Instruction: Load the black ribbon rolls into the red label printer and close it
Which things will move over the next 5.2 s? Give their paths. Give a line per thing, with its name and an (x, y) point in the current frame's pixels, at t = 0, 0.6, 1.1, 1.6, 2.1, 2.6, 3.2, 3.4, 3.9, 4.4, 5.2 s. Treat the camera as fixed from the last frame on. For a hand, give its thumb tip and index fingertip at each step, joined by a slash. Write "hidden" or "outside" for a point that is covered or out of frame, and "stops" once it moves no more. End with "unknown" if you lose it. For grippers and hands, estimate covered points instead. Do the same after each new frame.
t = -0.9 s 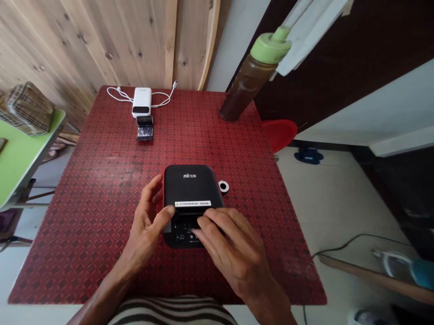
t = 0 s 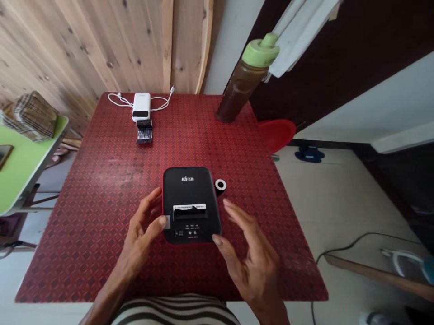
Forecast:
black ribbon roll with white core: hidden hidden (188, 197) (182, 195) (181, 191) (261, 217) (224, 224) stops
black ribbon roll with white core: (220, 187) (220, 187) (220, 187) (220, 187) (220, 187) (220, 187) (220, 187) (220, 187) (254, 190) (183, 194) (182, 195)
right hand: (214, 230)/(219, 208) (212, 238)/(218, 215) (211, 237)/(217, 215) (191, 198)/(183, 198) (185, 190)/(178, 189) (252, 221)/(251, 208) (230, 231)/(220, 208) (238, 210)/(231, 196) (245, 197)/(242, 182) (193, 198)/(182, 200) (200, 204)/(173, 200)

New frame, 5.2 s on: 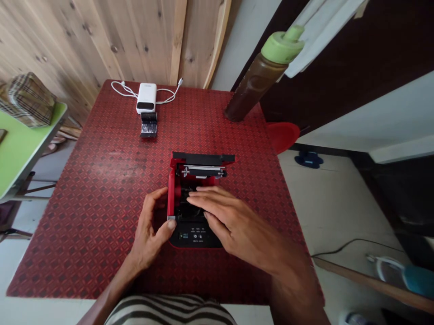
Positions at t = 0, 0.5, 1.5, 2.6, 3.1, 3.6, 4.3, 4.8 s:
black ribbon roll with white core: (188, 196) (195, 197) hidden hidden (193, 193) (186, 190) (221, 195) (226, 179)
left hand: (173, 217)/(169, 190) (159, 164)/(169, 153) (179, 204)/(172, 180) (172, 213)/(169, 188) stops
right hand: (207, 207)/(178, 201) (213, 222)/(199, 220) (207, 230)/(208, 208) (215, 245)/(239, 223) (220, 243)/(236, 222) (189, 193)/(181, 195) (222, 196)/(220, 189) (221, 183)/(224, 177)

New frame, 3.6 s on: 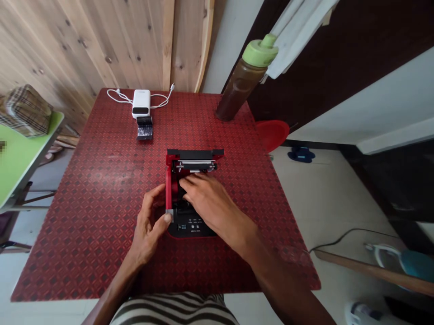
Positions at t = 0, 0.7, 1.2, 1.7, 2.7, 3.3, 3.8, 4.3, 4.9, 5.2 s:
black ribbon roll with white core: (223, 216) (223, 216) (223, 216) (223, 217) (184, 192) (184, 191) (184, 191) (189, 191) stops
black ribbon roll with white core: (183, 187) (214, 185) (220, 174) stops
left hand: (169, 211)/(166, 186) (170, 209)/(166, 185) (168, 209)/(165, 185) (168, 210)/(164, 186) (169, 211)/(166, 187) (170, 210)/(167, 186) (170, 210)/(167, 186) (169, 210)/(167, 187) (170, 155)/(173, 145) (168, 151)/(177, 148)
right hand: (186, 189)/(179, 192) (215, 186)/(213, 180) (216, 179)/(218, 173) (231, 216)/(220, 203) (193, 192)/(183, 193) (190, 189)/(182, 193) (194, 197)/(180, 201) (197, 205)/(193, 217) (201, 198)/(194, 209) (198, 202)/(189, 208)

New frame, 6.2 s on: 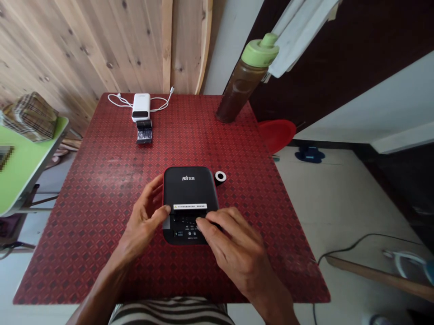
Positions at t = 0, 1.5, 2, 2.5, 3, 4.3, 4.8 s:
black ribbon roll with white core: hidden hidden hidden (188, 184) (185, 184) (181, 189) (238, 204)
left hand: (172, 201)/(166, 176) (169, 214)/(164, 184) (170, 212)/(164, 182) (166, 213)/(164, 182) stops
right hand: (207, 221)/(195, 222) (232, 260)/(225, 265) (227, 241)/(217, 230) (230, 238)/(218, 231) (204, 188)/(197, 183) (185, 194)/(184, 194) (236, 211)/(232, 204)

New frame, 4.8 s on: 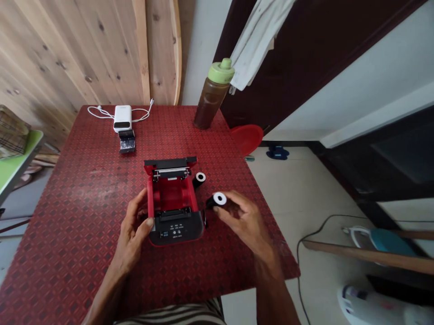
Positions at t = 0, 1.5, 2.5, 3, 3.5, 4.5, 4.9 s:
black ribbon roll with white core: (218, 200) (204, 206) stops
black ribbon roll with white core: (199, 179) (188, 200) (166, 196) (168, 196) hidden hidden hidden
left hand: (151, 214)/(147, 189) (153, 216)/(149, 190) (153, 216)/(149, 190) (147, 213)/(147, 190) (144, 179)/(152, 177) (157, 206)/(150, 183) (156, 207)/(150, 182)
right hand: (216, 206)/(212, 201) (191, 204)/(183, 200) (178, 196)/(162, 194) (176, 208)/(171, 217) (188, 219)/(176, 219) (180, 224)/(174, 217) (205, 201)/(197, 196)

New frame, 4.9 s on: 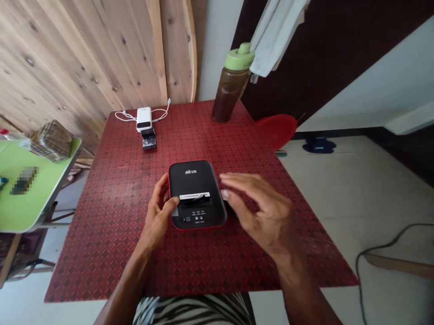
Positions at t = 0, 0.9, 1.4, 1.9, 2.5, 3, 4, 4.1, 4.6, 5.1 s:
black ribbon roll with white core: (227, 195) (227, 195) (227, 195) (227, 195) (227, 195) (227, 195) (227, 196) (229, 194) (188, 185) (188, 186)
black ribbon roll with white core: hidden hidden (194, 193) (188, 190) (186, 183) (245, 156) (221, 174) (221, 174) hidden hidden
left hand: (178, 194)/(171, 173) (177, 207)/(173, 177) stops
right hand: (227, 186)/(218, 181) (223, 187)/(216, 183) (222, 186)/(216, 183) (195, 186)/(191, 190) (191, 186)/(187, 187) (236, 160)/(241, 154) (228, 201)/(221, 194) (233, 199)/(227, 192) (199, 189)/(189, 187) (195, 189)/(189, 190)

